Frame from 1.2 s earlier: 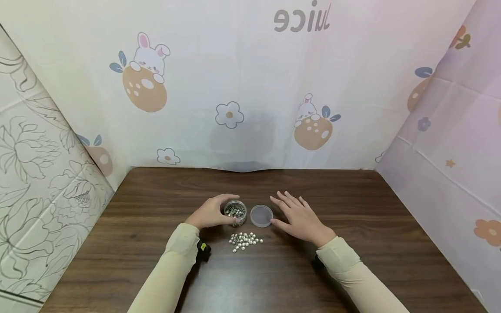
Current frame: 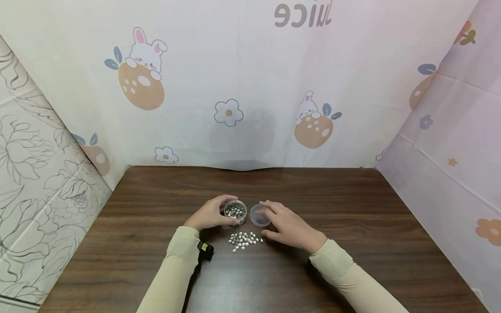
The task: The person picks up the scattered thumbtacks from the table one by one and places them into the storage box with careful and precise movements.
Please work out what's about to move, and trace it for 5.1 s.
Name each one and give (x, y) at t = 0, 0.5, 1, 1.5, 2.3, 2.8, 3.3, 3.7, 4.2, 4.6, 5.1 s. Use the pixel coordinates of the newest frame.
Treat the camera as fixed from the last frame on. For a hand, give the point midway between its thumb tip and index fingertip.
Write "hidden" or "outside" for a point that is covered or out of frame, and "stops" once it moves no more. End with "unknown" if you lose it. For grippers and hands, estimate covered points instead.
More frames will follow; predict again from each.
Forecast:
silver thumbtack: (261, 240) (261, 240) (260, 240) (260, 238) (254, 222) (244, 210) (238, 206) hidden hidden hidden hidden
right hand: (267, 223) (266, 239) (269, 241) (269, 240) (263, 224) (253, 212) (247, 208) (247, 208) (255, 214) (262, 229) (265, 238)

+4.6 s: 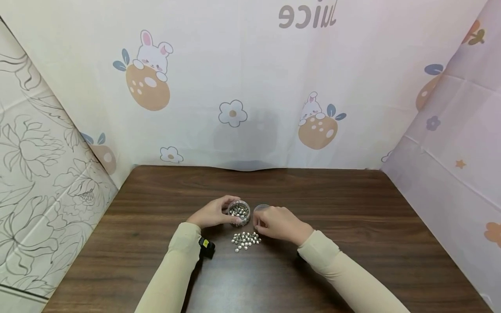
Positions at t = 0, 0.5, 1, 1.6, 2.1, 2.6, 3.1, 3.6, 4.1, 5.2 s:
silver thumbtack: hidden hidden (257, 238) (257, 237) (257, 235) (251, 227) (247, 211) (242, 208) hidden hidden
right hand: (264, 229) (268, 239) (268, 240) (268, 239) (267, 236) (259, 229) (255, 213) (250, 210) (252, 211) (264, 235)

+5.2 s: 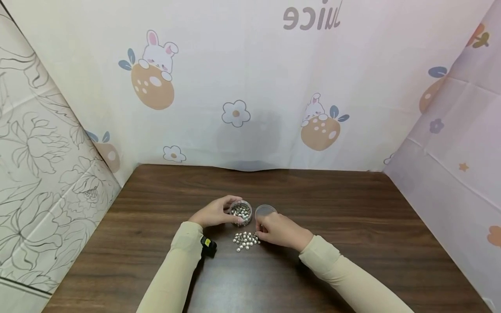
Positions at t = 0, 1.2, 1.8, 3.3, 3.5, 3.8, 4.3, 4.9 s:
silver thumbtack: (256, 234) (255, 224) (250, 211) hidden hidden hidden hidden hidden
right hand: (265, 235) (263, 226) (258, 214) (257, 213) (260, 223) (261, 229) (262, 235) (264, 234)

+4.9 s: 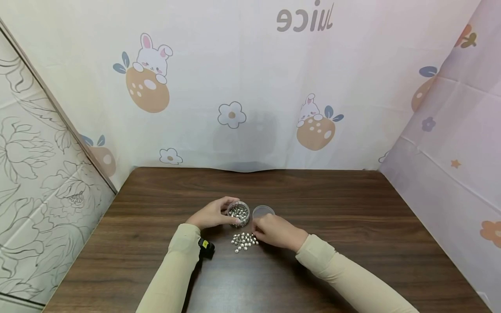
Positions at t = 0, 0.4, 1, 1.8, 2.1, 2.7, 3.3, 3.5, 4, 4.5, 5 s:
silver thumbtack: (254, 234) (253, 233) (251, 223) (244, 212) (240, 210) hidden hidden hidden hidden hidden hidden
right hand: (262, 234) (262, 234) (259, 224) (252, 215) (249, 212) (249, 213) (256, 227) (260, 235) (263, 245) stops

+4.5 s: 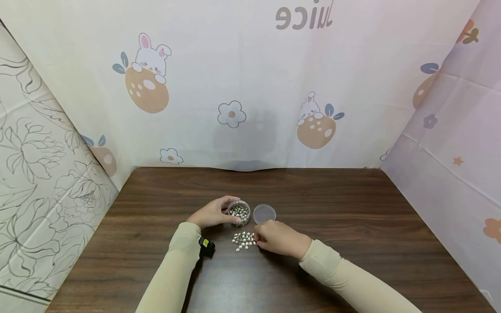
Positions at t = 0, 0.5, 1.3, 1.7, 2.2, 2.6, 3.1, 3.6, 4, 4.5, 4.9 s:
silver thumbtack: (257, 243) (257, 241) (251, 227) (247, 215) (241, 209) hidden hidden hidden hidden hidden hidden
right hand: (265, 244) (265, 243) (259, 229) (255, 217) (248, 211) (249, 210) (255, 217) (261, 233) (264, 239) stops

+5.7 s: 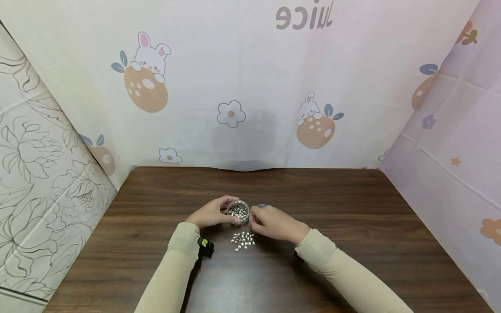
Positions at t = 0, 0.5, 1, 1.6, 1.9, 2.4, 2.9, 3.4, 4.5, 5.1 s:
silver thumbtack: (250, 223) (245, 210) (241, 207) hidden hidden hidden hidden hidden hidden hidden
silver thumbtack: hidden (252, 234) (252, 234) (252, 234) (252, 234) (252, 234) (251, 233) (251, 230) (244, 211) (241, 208)
right hand: (259, 223) (254, 211) (249, 209) (252, 211) (255, 225) (260, 235) (261, 235) (260, 231) (252, 212) (249, 210)

